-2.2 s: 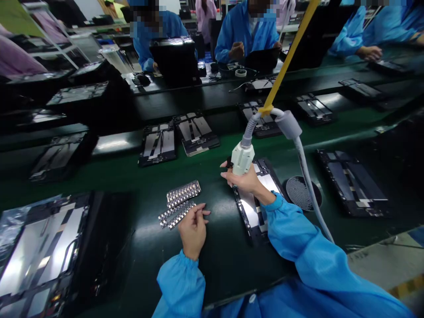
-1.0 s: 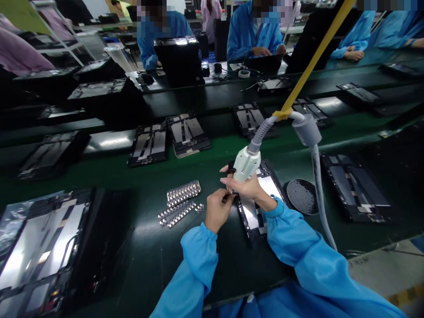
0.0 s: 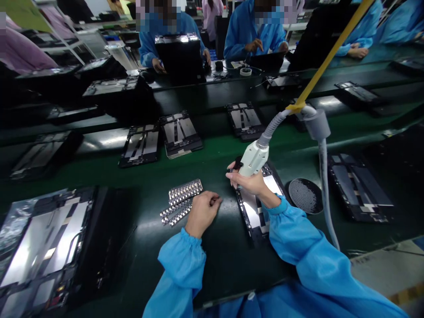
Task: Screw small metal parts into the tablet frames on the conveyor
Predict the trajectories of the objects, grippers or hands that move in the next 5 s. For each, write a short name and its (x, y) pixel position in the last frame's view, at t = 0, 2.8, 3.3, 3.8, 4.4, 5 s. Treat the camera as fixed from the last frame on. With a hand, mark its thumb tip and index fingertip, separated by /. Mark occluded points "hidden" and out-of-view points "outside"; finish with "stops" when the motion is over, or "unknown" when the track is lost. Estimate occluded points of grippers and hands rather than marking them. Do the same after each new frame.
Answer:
white corded electric screwdriver: (253, 159) hidden hidden hidden (346, 175) (318, 172)
black and silver tablet frame: (180, 134) hidden (262, 201) stops

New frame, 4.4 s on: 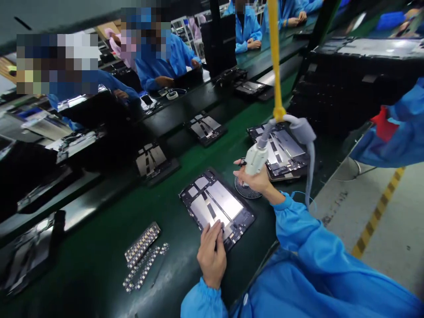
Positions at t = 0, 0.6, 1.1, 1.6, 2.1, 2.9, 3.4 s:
white corded electric screwdriver: (256, 159) (242, 164) (195, 165) (165, 193) (165, 199) (165, 200) (170, 185)
left hand: (220, 234)/(222, 224) (216, 241)/(218, 232) (197, 243)/(200, 236) (190, 234)/(190, 227) (189, 229)/(192, 226) (189, 229)/(191, 226) (184, 233)/(186, 229)
right hand: (232, 172)/(235, 166) (224, 177)/(226, 171) (175, 191)/(177, 183) (149, 223)/(152, 212) (147, 229)/(150, 220) (146, 230)/(149, 220) (155, 209)/(159, 200)

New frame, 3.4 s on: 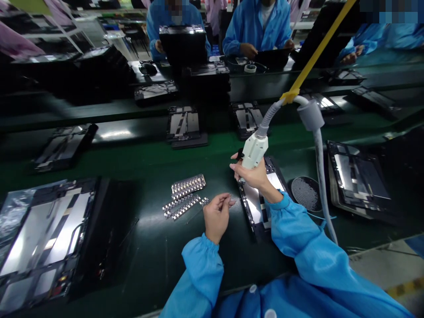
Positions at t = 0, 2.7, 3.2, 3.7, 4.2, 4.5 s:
white corded electric screwdriver: (254, 151) outside (386, 158) (364, 162) (374, 150) (368, 156)
black and silver tablet frame: (184, 123) hidden hidden (295, 198) (284, 193) (284, 193)
round black dish of screws: (305, 193) (305, 193) (305, 193) (305, 193) (309, 188) (305, 180)
right hand: (230, 164)/(233, 159) outside (357, 155)/(351, 150) (348, 163)/(346, 159) (360, 153)/(355, 156) (349, 155)/(344, 158)

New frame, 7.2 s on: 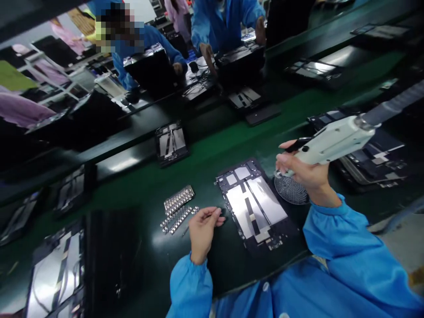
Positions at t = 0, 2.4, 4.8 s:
white corded electric screwdriver: (331, 141) hidden (317, 149)
black and silver tablet frame: (172, 142) (154, 152) (252, 206)
left hand: (221, 208)/(218, 209) (137, 162)/(134, 163) unknown

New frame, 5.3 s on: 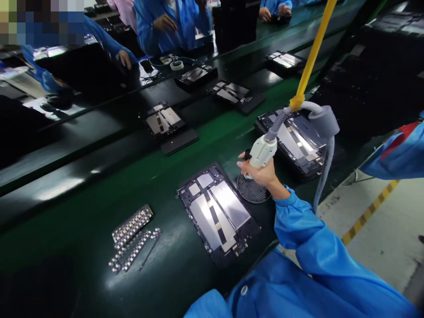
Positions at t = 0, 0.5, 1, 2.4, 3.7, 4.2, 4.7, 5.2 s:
white corded electric screwdriver: (262, 152) (273, 144) (187, 178) (203, 180) (251, 164) (218, 172) (188, 197) (177, 194)
thin metal strip with a few small clips: (150, 249) (150, 249) (150, 249) (164, 242) (171, 236) (170, 236) (173, 239) (173, 239)
right hand: (237, 163)/(240, 158) (239, 158)/(243, 152) (155, 206)/(163, 194) (166, 207)/(167, 193) (230, 176)/(233, 170) (184, 198)/(191, 186) (163, 221)/(169, 206) (151, 223)/(156, 211)

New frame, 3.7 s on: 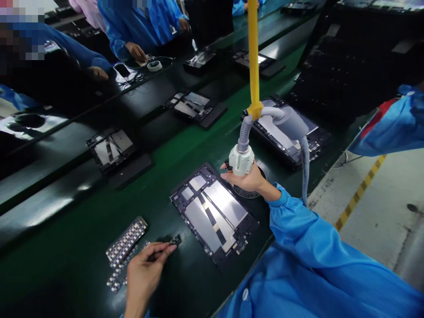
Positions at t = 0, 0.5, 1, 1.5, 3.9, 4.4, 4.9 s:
white corded electric screwdriver: (241, 161) (204, 174) (178, 204) (166, 203) hidden hidden (231, 175)
black and silver tablet frame: (111, 148) (111, 148) (111, 148) (111, 148) (79, 171) (88, 191) (71, 188)
left hand: (179, 246)/(171, 246) (172, 248)/(172, 251) (174, 275)/(177, 267) (166, 264)/(170, 255) (86, 193)/(69, 185) (105, 232)/(86, 202) (59, 222)/(58, 202)
right hand: (221, 176)/(224, 169) (172, 207)/(179, 192) (154, 234)/(159, 216) (142, 238)/(147, 224) unknown

